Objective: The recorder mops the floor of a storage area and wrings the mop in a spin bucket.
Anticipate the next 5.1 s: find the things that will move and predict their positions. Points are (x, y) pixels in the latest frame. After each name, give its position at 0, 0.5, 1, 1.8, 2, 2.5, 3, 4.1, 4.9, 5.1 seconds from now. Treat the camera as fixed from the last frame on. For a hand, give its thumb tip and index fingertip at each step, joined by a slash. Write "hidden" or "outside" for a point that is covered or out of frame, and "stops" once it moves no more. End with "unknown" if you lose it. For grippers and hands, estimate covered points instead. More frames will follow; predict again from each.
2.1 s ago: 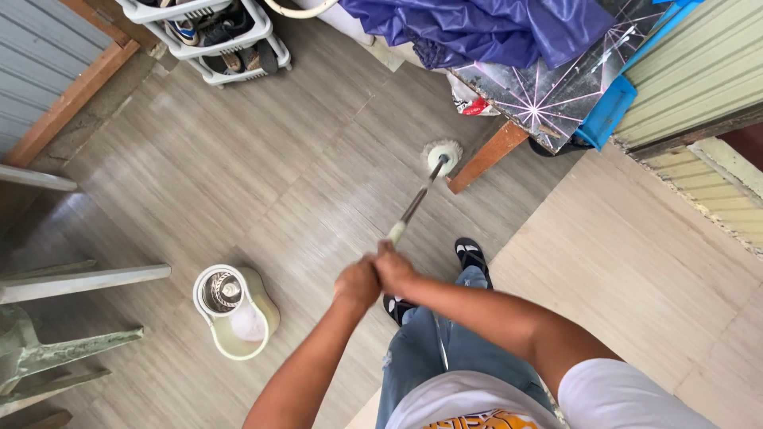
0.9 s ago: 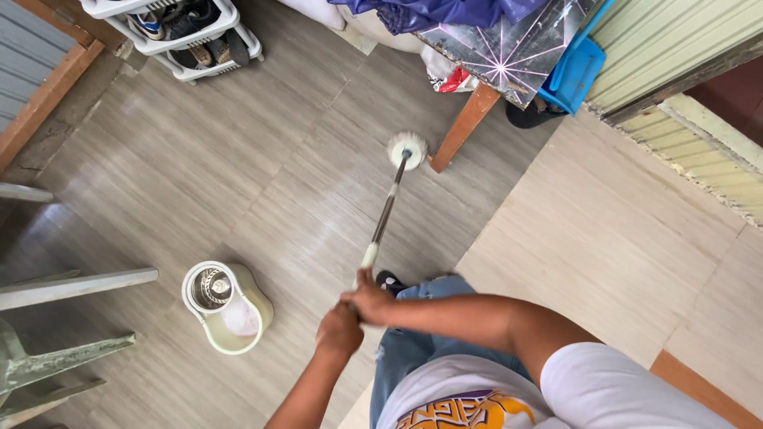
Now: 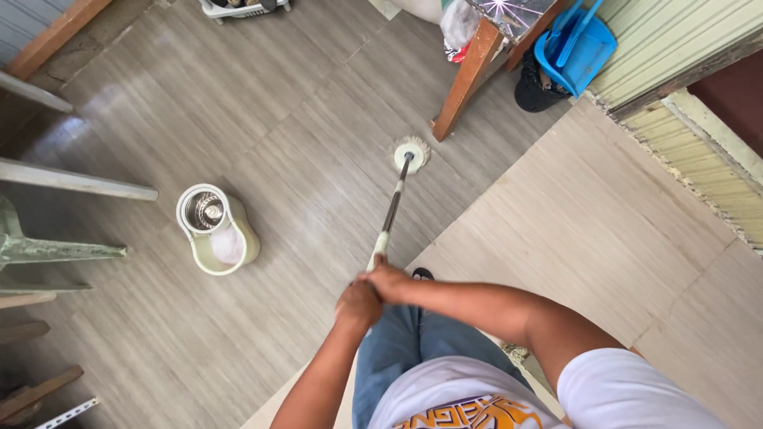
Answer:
spin mop with round white head: (391, 212) (363, 271) (367, 251) (357, 286) (376, 278) (410, 282) (456, 211) (526, 148) (510, 136) (476, 173)
left hand: (375, 298)/(366, 289) (332, 392)/(321, 364) (345, 359)/(332, 329) (323, 413)/(315, 370) (334, 390)/(330, 357) (369, 390)/(362, 355) (438, 294)/(420, 274) (481, 274)/(473, 265) (475, 205)/(467, 195) (464, 223)/(448, 224)
right hand: (366, 289)/(357, 279) (334, 373)/(321, 362) (345, 341)/(333, 329) (326, 382)/(321, 375) (342, 370)/(330, 356) (375, 369)/(362, 351) (433, 285)/(417, 271) (522, 219)/(531, 209) (482, 194)/(493, 189) (453, 222)/(443, 224)

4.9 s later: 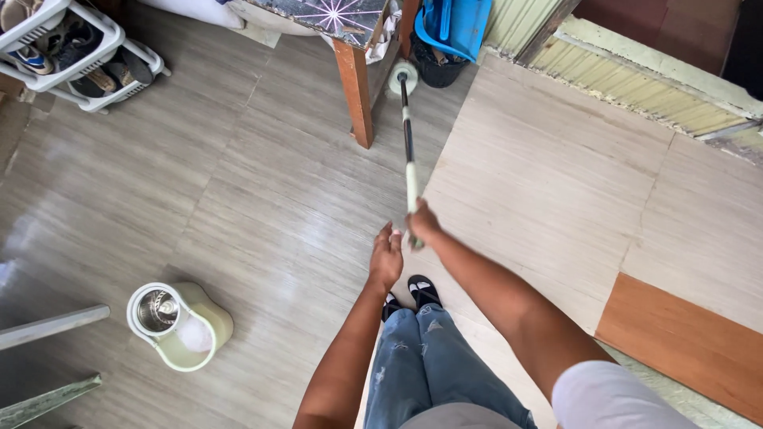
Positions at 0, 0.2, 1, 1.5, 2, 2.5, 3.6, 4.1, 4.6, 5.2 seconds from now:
spin mop with round white head: (409, 145) (390, 194) (381, 246) (383, 248) (358, 274) (318, 354) outside outside outside outside
left hand: (396, 233)/(389, 223) (398, 250)/(387, 252) (356, 356)/(347, 332) (376, 362)/(369, 343) (351, 374)/(342, 366) outside outside outside outside outside
right hand: (406, 211)/(416, 200) (385, 253)/(380, 257) (380, 349)/(351, 310) (371, 341)/(356, 328) (350, 360)/(339, 349) outside/(336, 428) outside outside outside outside

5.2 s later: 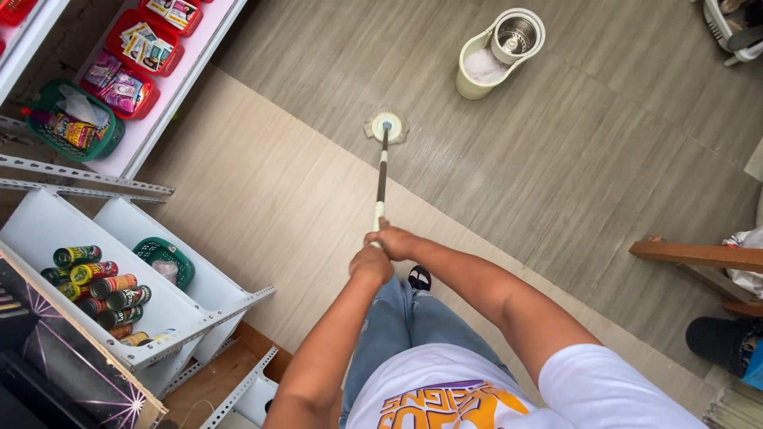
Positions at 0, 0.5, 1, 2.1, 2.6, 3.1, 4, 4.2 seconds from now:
spin mop with round white head: (381, 182) (407, 165) (420, 173) (401, 210) (440, 223) (401, 245) (466, 359) (423, 368)
left hand: (380, 271)/(371, 261) (407, 242)/(395, 240) (418, 229)/(434, 203) (461, 205)/(457, 196) (490, 197)/(484, 193) (439, 226)/(431, 223) (515, 328)/(499, 322) (458, 336)/(448, 329)
right hand: (377, 255)/(363, 246) (397, 216)/(388, 213) (449, 262)/(449, 230) (500, 213)/(483, 190) (543, 199)/(519, 186) (492, 234)/(473, 220) (560, 344)/(533, 327) (502, 358)/(484, 346)

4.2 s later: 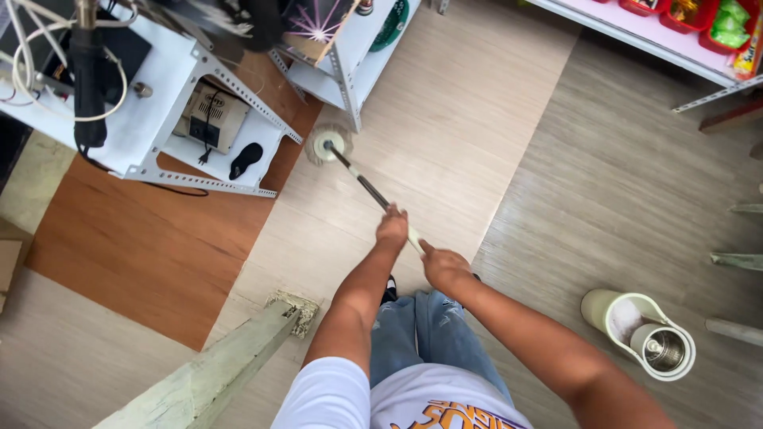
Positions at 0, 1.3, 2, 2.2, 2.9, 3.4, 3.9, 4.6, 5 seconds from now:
spin mop with round white head: (373, 192) (349, 217) (384, 196) (380, 189) (355, 194) (342, 186) (350, 178) (348, 196) (432, 221)
left hand: (401, 224)/(402, 215) (391, 264)/(396, 246) (431, 249)/(439, 239) (424, 247)/(429, 243) (390, 245)/(392, 239) (372, 238)/(378, 227) (380, 230)/(385, 216) (392, 236)/(390, 219) (465, 266)/(465, 247)
right hand: (422, 255)/(422, 240) (401, 284)/(398, 263) (436, 267)/(438, 247) (427, 268)/(431, 249) (390, 268)/(392, 248) (376, 253)/(376, 234) (381, 247)/(384, 229) (404, 259)/(399, 238) (497, 306)/(496, 287)

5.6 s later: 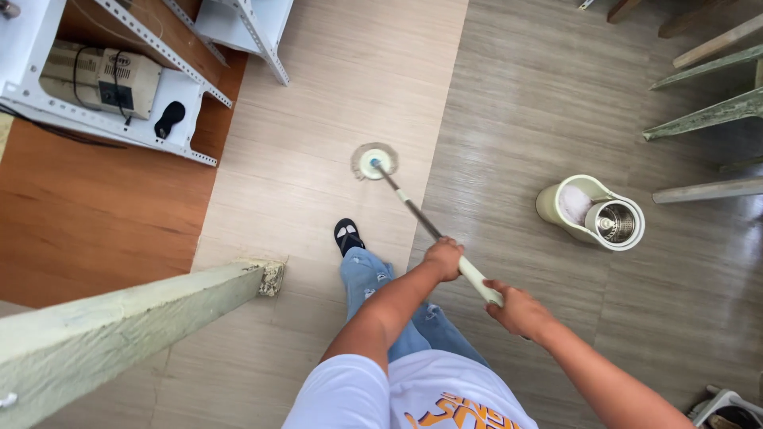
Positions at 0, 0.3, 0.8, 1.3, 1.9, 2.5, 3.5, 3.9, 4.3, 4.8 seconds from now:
spin mop with round white head: (423, 220) (380, 227) (380, 266) (286, 219) (275, 232) (278, 225) (327, 263) (298, 226) (283, 187) (252, 179)
left hand: (458, 268)/(458, 251) (418, 263)/(415, 248) (426, 308)/(421, 284) (331, 272)/(333, 248) (318, 285)/(320, 267) (321, 272)/(327, 255) (383, 290)/(375, 278) (353, 258)/(348, 249) (344, 229)/(338, 212) (303, 227)/(296, 201)
right hand: (487, 307)/(488, 282) (439, 303)/(435, 277) (443, 340)/(439, 316) (327, 280)/(328, 267) (318, 296)/(319, 286) (325, 292)/(323, 270) (388, 319)/(380, 300) (346, 271)/(343, 266) (327, 232)/(329, 226) (295, 238)/(295, 230)

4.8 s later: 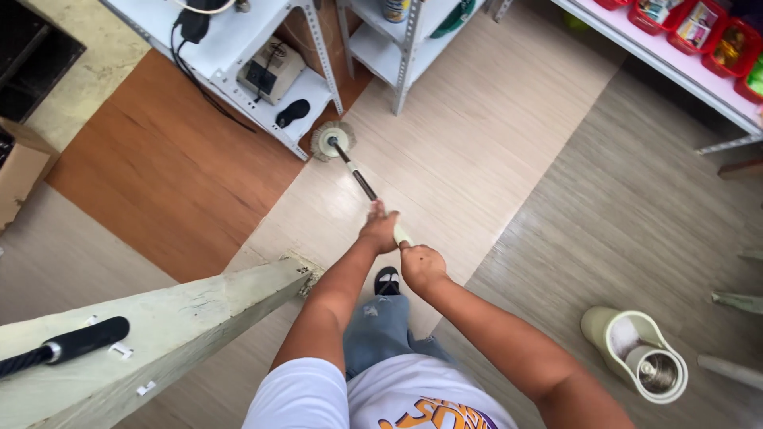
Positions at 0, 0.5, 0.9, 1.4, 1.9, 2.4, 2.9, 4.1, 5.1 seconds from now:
spin mop with round white head: (365, 186) (483, 229) (520, 262) (392, 254) (390, 261) (358, 240) (334, 226) (370, 223) (374, 290)
left hand: (404, 241)/(397, 211) (506, 290)/(506, 260) (525, 318)/(530, 302) (418, 293)/(416, 278) (433, 306)/(428, 281) (407, 278)/(392, 248) (372, 259)/(362, 234) (385, 270)/(393, 255) (380, 337)/(386, 325)
right hand: (412, 259)/(408, 248) (529, 330)/(528, 311) (557, 385)/(556, 352) (445, 341)/(438, 329) (468, 349)/(447, 323) (433, 303)/(419, 289) (385, 280)/(386, 277) (406, 322)/(397, 299) (375, 424)/(386, 387)

